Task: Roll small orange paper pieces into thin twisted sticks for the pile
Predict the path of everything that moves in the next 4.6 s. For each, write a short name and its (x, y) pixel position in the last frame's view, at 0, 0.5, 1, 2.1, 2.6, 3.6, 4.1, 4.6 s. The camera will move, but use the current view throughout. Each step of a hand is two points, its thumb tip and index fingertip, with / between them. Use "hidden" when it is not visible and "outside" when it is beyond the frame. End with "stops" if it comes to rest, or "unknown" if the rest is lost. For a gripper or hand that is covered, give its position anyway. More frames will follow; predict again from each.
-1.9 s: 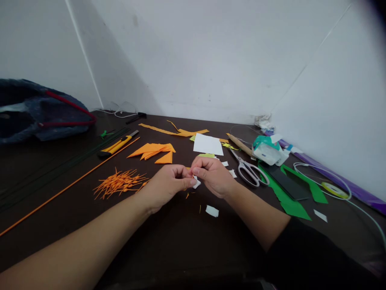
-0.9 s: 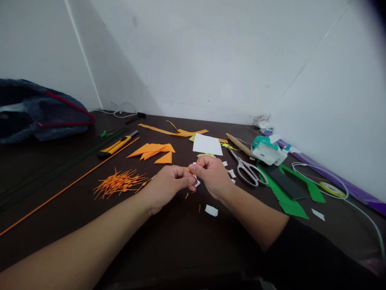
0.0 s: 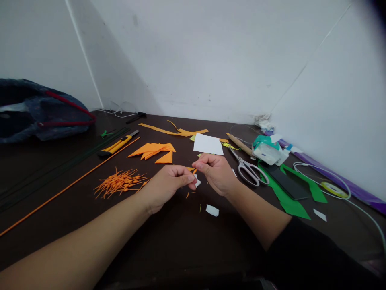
left hand: (196, 176)/(194, 186) (195, 177)/(194, 187) (193, 179)/(187, 184) (193, 168)/(195, 179) (193, 176)/(189, 182) (195, 174)/(191, 182) (193, 175)/(192, 183) (193, 177)/(192, 185)
right hand: (196, 165)/(197, 167) (193, 164)/(196, 168) (192, 164)/(204, 172) (194, 161)/(204, 171) (197, 158)/(206, 168) (197, 158)/(208, 168) (199, 158)/(194, 161) (197, 159)/(208, 166)

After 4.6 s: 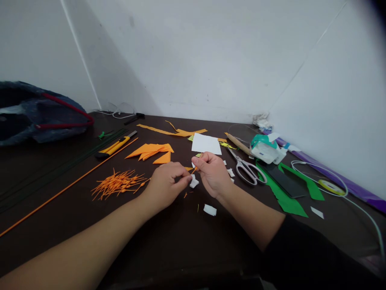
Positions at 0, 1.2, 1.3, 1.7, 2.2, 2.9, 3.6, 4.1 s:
twisted orange paper stick: (194, 171) (190, 170) (189, 171) (189, 169) (188, 171) (182, 172) (188, 171) (180, 175)
left hand: (191, 177)/(190, 185) (187, 174)/(186, 179) (186, 174)/(185, 179) (186, 169)/(186, 176) (191, 175)/(183, 179) (185, 175)/(178, 179) (189, 173)/(188, 179) (185, 166)/(184, 173)
right hand: (194, 159)/(205, 166) (191, 161)/(198, 168) (190, 161)/(197, 169) (189, 161)/(196, 169) (187, 165)/(195, 172) (197, 167)/(191, 164) (194, 172)/(192, 174) (202, 163)/(200, 166)

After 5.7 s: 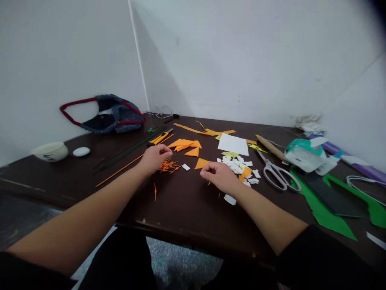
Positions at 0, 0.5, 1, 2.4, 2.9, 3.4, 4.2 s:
orange paper triangle: (201, 164) (201, 164) (201, 164) (201, 164) (200, 163) (203, 157) (205, 156)
left hand: (171, 153)/(169, 154) (173, 179)/(179, 169) (168, 160)/(167, 150) unknown
right hand: (203, 173)/(204, 175) (204, 176)/(203, 178) (205, 177)/(205, 179) (213, 167)/(208, 159) (203, 162)/(205, 161) (205, 158)/(206, 156) (209, 156)/(210, 149)

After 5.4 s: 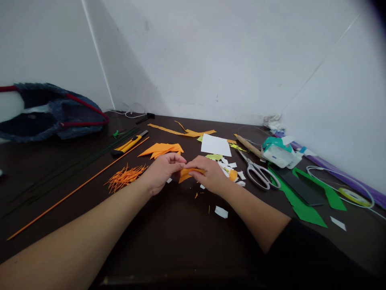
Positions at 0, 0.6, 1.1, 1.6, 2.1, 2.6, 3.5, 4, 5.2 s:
orange paper triangle: (186, 174) (184, 177) (195, 163) (194, 169) (179, 197) (175, 203) stops
small white tape scrap: (203, 187) (203, 187) (203, 187) (203, 187) (203, 187) (202, 184) hidden hidden (199, 170)
left hand: (186, 165)/(184, 164) (184, 165)/(181, 164) (174, 161)/(173, 162) (193, 170)/(188, 173) (175, 193)/(168, 194) (175, 181)/(169, 181) (178, 180)/(173, 180) (179, 182)/(175, 182) (201, 170)/(201, 178)
right hand: (192, 173)/(183, 170) (193, 173)/(191, 175) (201, 160)/(203, 159) (196, 166)/(196, 161) (206, 177)/(201, 180) (201, 178)/(199, 181) (197, 185)/(195, 190) (201, 190)/(200, 194) (198, 172)/(199, 172)

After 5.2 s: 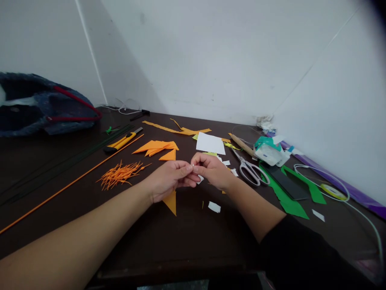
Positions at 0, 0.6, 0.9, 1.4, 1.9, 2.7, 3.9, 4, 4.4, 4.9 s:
small white tape scrap: (193, 167) (181, 161) (184, 162) (184, 163) (184, 166) hidden (185, 158) (184, 159) (184, 161) (188, 163)
left hand: (195, 167)/(195, 174) (185, 162)/(185, 167) (187, 166)/(191, 169) (185, 162)/(191, 169) (186, 167)/(185, 171) (171, 190)/(174, 194) (187, 160)/(186, 165) (186, 160)/(186, 166) (188, 163)/(186, 169) (189, 163)/(188, 172)
right hand: (192, 169)/(193, 169) (187, 167)/(180, 162) (188, 164)/(182, 163) (189, 165)/(185, 164) (184, 170)/(184, 170) (176, 198)/(174, 199) (189, 163)/(183, 162) (188, 163)/(183, 160) (185, 165)/(182, 162) (190, 163)/(189, 167)

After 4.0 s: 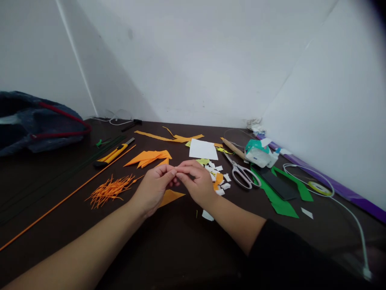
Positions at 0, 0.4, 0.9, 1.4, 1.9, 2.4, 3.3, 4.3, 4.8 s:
orange paper triangle: (171, 197) (171, 197) (171, 197) (171, 197) (171, 197) (171, 197) (171, 179) (183, 183) (178, 190)
small white tape scrap: (176, 170) (176, 172) (180, 174) (184, 179) (188, 184) (192, 189) stops
left hand: (178, 171)/(178, 177) (180, 174)/(179, 181) (181, 174)/(180, 183) (174, 173)/(170, 181) (166, 186)/(164, 187) (163, 193)/(163, 187) (170, 183)/(170, 174) (182, 179)/(180, 185) (178, 185)/(171, 191)
right hand: (180, 174)/(175, 171) (178, 176)/(174, 173) (182, 173)/(182, 178) (176, 181)/(185, 188) (180, 180)/(181, 184) (183, 179)/(186, 182) (188, 169)/(189, 171) (185, 172)/(180, 169) (189, 171)/(192, 174)

